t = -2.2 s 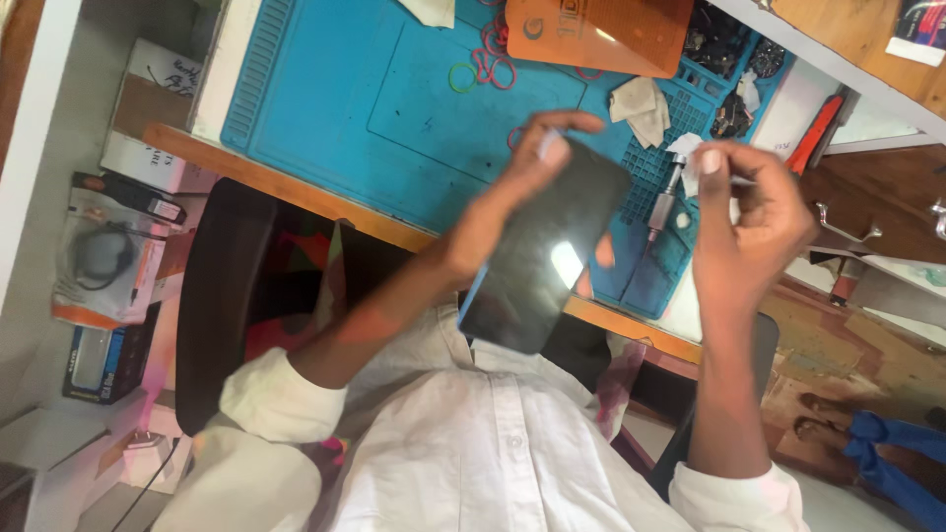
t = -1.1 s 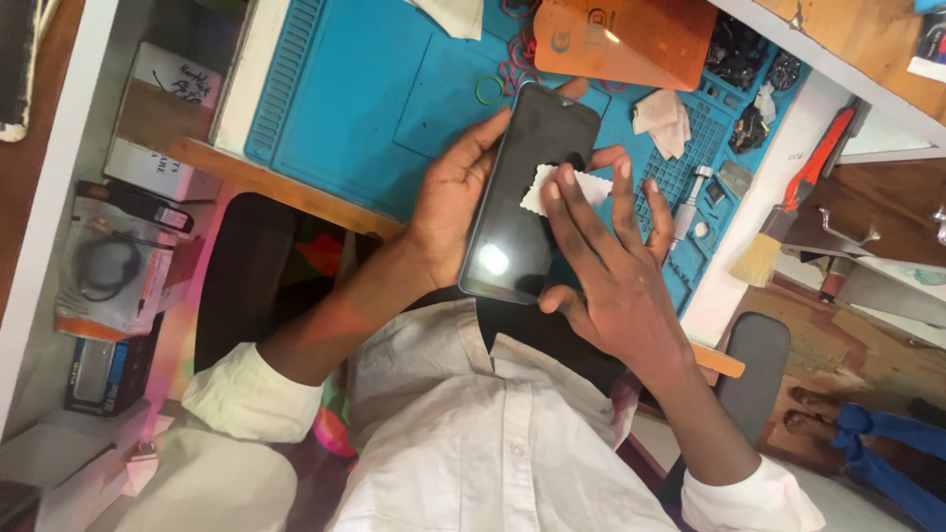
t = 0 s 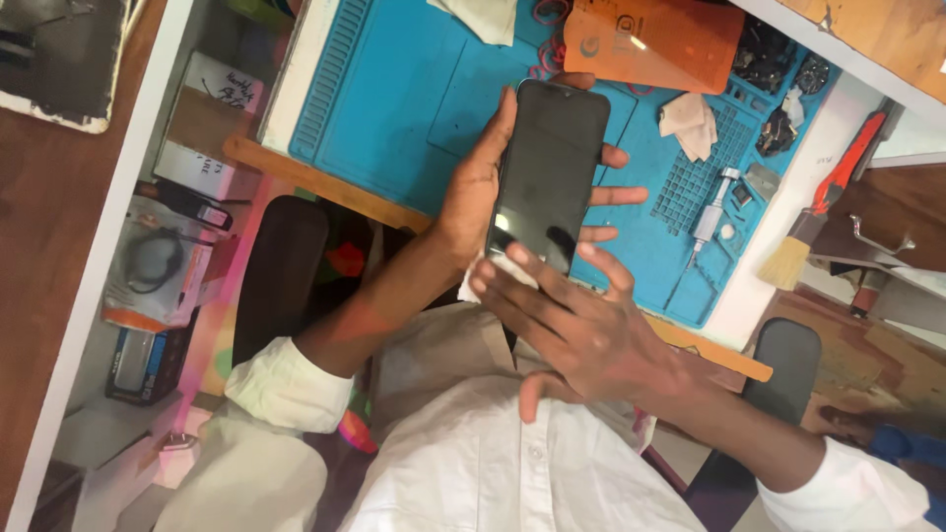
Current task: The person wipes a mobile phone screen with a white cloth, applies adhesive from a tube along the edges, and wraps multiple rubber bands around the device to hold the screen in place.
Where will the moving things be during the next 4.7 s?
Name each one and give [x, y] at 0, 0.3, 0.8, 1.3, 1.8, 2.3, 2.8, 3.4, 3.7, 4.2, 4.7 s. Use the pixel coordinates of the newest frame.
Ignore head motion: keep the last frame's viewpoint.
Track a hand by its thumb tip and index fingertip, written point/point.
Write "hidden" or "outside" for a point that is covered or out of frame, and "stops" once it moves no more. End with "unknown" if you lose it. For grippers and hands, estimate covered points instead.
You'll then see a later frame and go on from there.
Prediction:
black smartphone with blue frame: [545, 180] [550, 196] [554, 196] [555, 189] [555, 199] [559, 198] [564, 211] [570, 196] [562, 193] [569, 201] [557, 185]
small white wiping cloth: [497, 275] [598, 110] [579, 125] [558, 268] [573, 255] [542, 266] [583, 133] [610, 127] [557, 117] [598, 113] [555, 268]
left hand: [500, 93]/[604, 110] [526, 109]/[600, 118] [515, 100]/[588, 98] [494, 97]/[583, 77] [509, 96]/[596, 95] [521, 95]/[603, 92] [513, 111]/[611, 123] [531, 99]/[612, 115] [489, 103]/[603, 105] [508, 116]/[610, 118] [482, 102]/[601, 91]
right hand: [503, 389]/[488, 276] [585, 228]/[585, 106] [544, 256]/[551, 125] [539, 387]/[539, 268] [554, 364]/[549, 253] [526, 366]/[527, 273] [552, 265]/[571, 144] [604, 255]/[610, 125] [526, 281]/[532, 145] [570, 252]/[585, 125] [552, 362]/[542, 264]

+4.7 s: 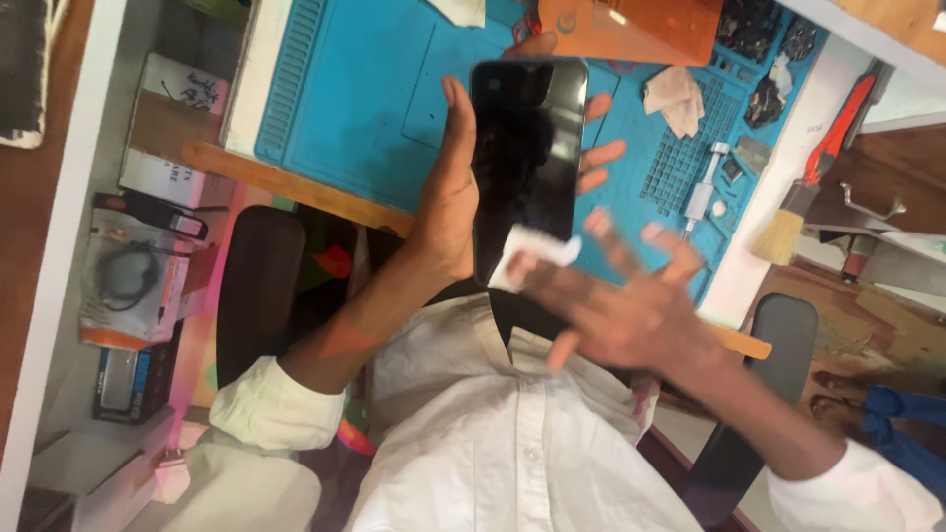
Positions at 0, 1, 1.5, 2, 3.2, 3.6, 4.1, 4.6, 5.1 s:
black smartphone with blue frame: [528, 171] [521, 175] [526, 169] [518, 162] [525, 190] [527, 186] [530, 193] [528, 189] [524, 197]
small white wiping cloth: [532, 257] [565, 85] [503, 248] [502, 248] [549, 71] [542, 77] [511, 167] [513, 190] [599, 123]
left hand: [441, 88]/[567, 69] [468, 102]/[553, 100] [458, 84]/[563, 91] [445, 78]/[536, 64] [459, 100]/[558, 94] [457, 88]/[551, 72] [451, 88]/[557, 102] [441, 82]/[567, 76] [475, 110]/[556, 91]
right hand: [534, 354]/[519, 254] [561, 201]/[574, 98] [488, 337]/[477, 264] [527, 279]/[482, 257] [541, 212]/[554, 81] [522, 215]/[526, 93] [478, 308]/[477, 175] [502, 304]/[498, 196] [565, 220]/[592, 129]

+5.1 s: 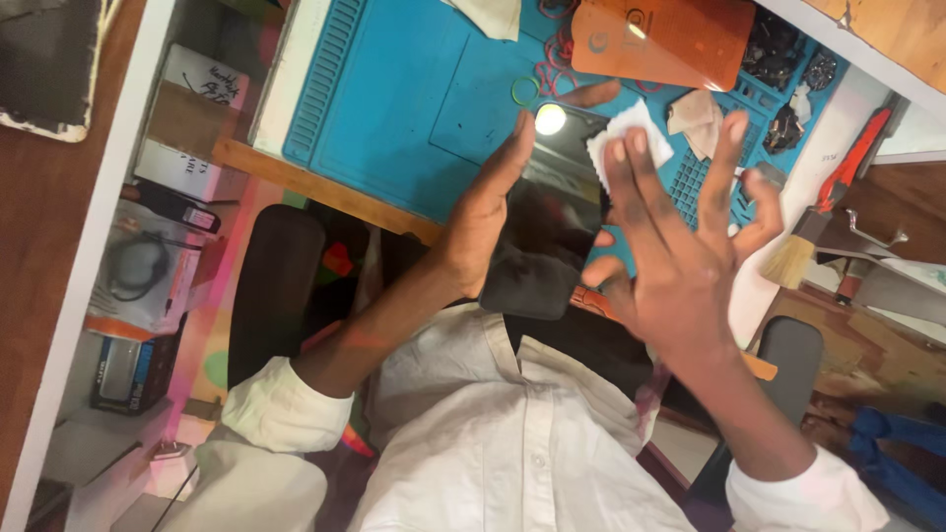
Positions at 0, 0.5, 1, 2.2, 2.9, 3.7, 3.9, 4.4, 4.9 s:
black smartphone with blue frame: [550, 210] [557, 210] [560, 207] [562, 212] [562, 209] [545, 195] [547, 195] [623, 163] [617, 166]
small white wiping cloth: [628, 143] [571, 266] [598, 274] [585, 271] [588, 265] [584, 257] [589, 260] [648, 231] [633, 235]
left hand: [510, 123]/[586, 109] [515, 117]/[602, 109] [501, 113]/[598, 96] [517, 136]/[600, 118] [508, 135]/[590, 121] [478, 115]/[564, 88] [480, 115]/[562, 85] [561, 200]/[572, 116] [560, 196]/[562, 122]
right hand: [591, 235]/[620, 148] [534, 324]/[547, 279] [595, 275]/[618, 234] [596, 252]/[587, 256] [594, 252]/[585, 246] [587, 268]/[575, 247] [591, 259]/[578, 238] [639, 242]/[636, 224] [626, 246]/[623, 226]

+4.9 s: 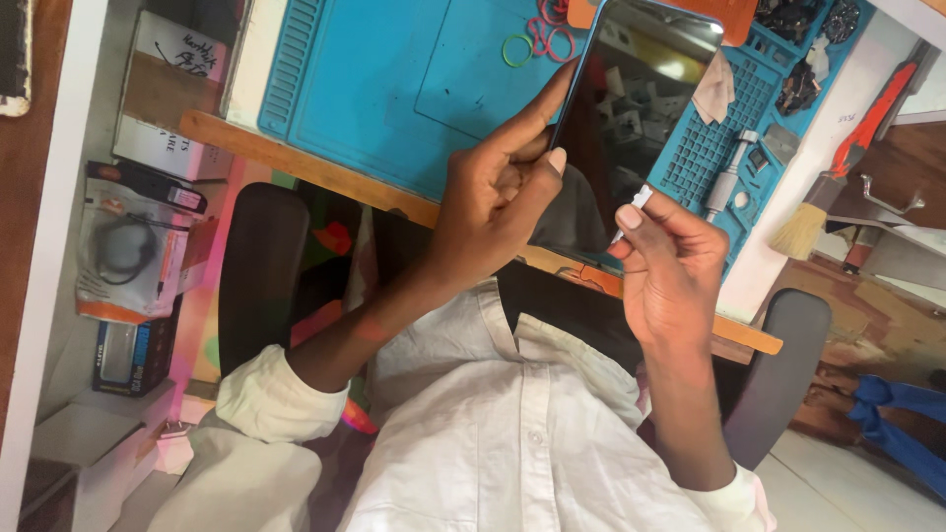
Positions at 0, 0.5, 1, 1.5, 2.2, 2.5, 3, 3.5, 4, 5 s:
black smartphone with blue frame: [621, 130] [611, 133] [604, 123] [606, 124] [616, 131] [620, 129] [620, 113] [627, 117] [630, 119] [587, 181]
small white wiping cloth: [636, 205] [626, 204] [623, 199] [631, 198] [633, 205] [636, 205] [663, 178] [658, 186] [654, 188] [741, 158]
left hand: [557, 163]/[560, 79] [554, 156]/[556, 76] [524, 127]/[555, 61] [545, 134]/[551, 62] [560, 157]/[567, 76] [567, 157]/[573, 79] [564, 213]/[563, 65] [573, 210]/[564, 63] [578, 211]/[573, 60] [523, 108]/[603, 60]
right hand: [628, 217]/[626, 196] [620, 212]/[619, 191] [642, 218]/[620, 171] [620, 232]/[622, 170] [610, 236]/[621, 174] [612, 242]/[627, 173] [645, 225]/[641, 163] [636, 243]/[643, 166] [613, 241]/[640, 160] [764, 153]/[762, 125]

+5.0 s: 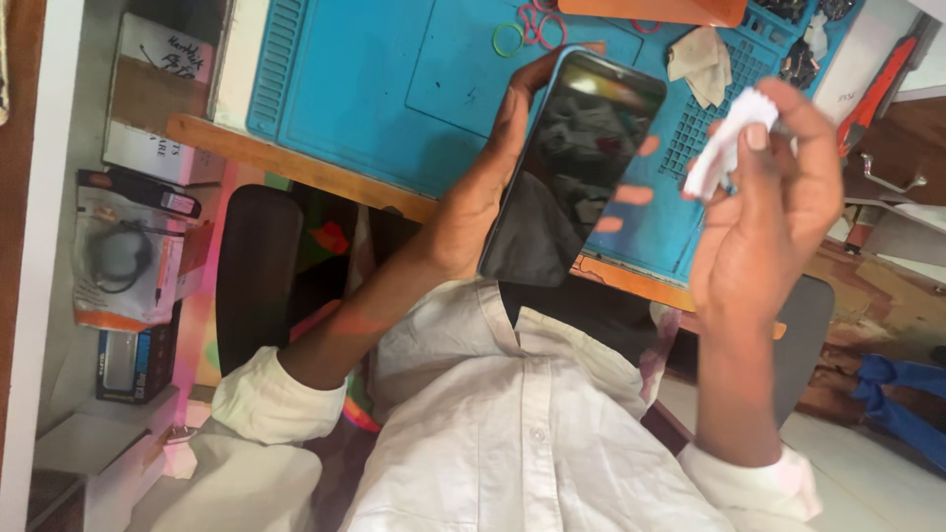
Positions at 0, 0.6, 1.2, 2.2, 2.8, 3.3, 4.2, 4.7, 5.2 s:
black smartphone with blue frame: [572, 170] [573, 189] [579, 196] [571, 197] [564, 203] [562, 205] [553, 186] [549, 178] [533, 183]
small white wiping cloth: [729, 140] hidden hidden hidden hidden hidden [694, 63] [529, 152] [506, 206]
left hand: [503, 97]/[583, 46] [541, 123]/[607, 77] [565, 134]/[614, 69] [559, 125]/[618, 68] [571, 130]/[622, 77] [568, 133]/[618, 84] [513, 88]/[584, 48] [493, 79]/[595, 93] [484, 83]/[595, 88]
right hand: [752, 134]/[748, 106] [639, 128]/[616, 131] [640, 135]/[619, 119] [635, 125]/[609, 114] [622, 122]/[610, 139] [609, 131]/[602, 133] [704, 64]/[710, 21] [490, 311]/[499, 185] [501, 371]/[482, 249]

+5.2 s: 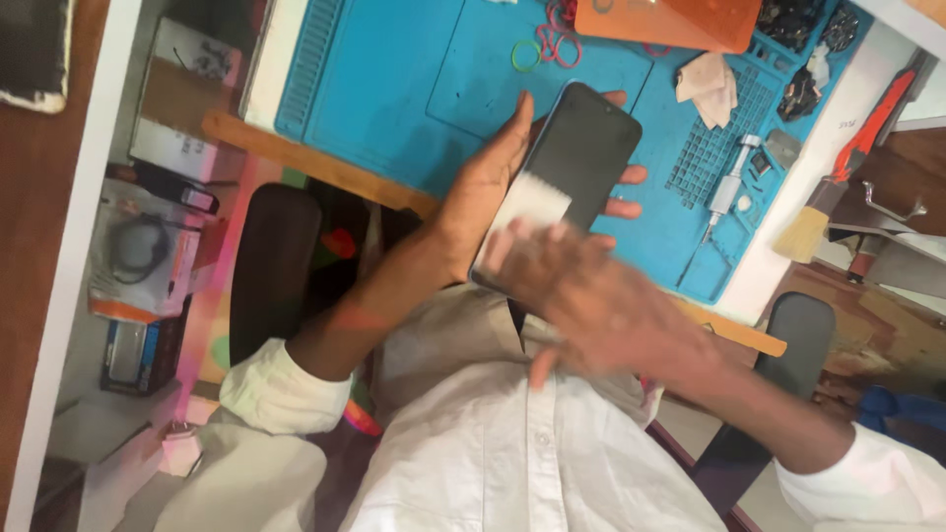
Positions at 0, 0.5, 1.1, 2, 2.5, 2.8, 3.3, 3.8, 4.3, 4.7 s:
black smartphone with blue frame: [559, 192] [564, 175] [545, 148] [543, 149] [551, 151] [542, 138] [548, 152] [558, 177] [550, 161] [564, 178]
small white wiping cloth: [529, 214] [536, 184] [594, 153] [534, 223] [583, 76] [575, 198] [527, 223] [584, 79] [583, 206] [655, 96]
left hand: [517, 95]/[622, 104] [537, 91]/[617, 83] [498, 48]/[616, 78] [492, 63]/[597, 69] [512, 54]/[605, 59] [486, 44]/[596, 41] [471, 42]/[600, 35] [483, 42]/[609, 60] [488, 56]/[606, 58] [538, 73]/[605, 95]
right hand: [519, 375]/[504, 255] [505, 358]/[506, 231] [544, 325]/[561, 188] [494, 348]/[511, 239] [512, 287]/[543, 92] [526, 351]/[546, 209] [490, 386]/[497, 231] [532, 234]/[532, 80] [533, 361]/[561, 232] [553, 259]/[620, 93]

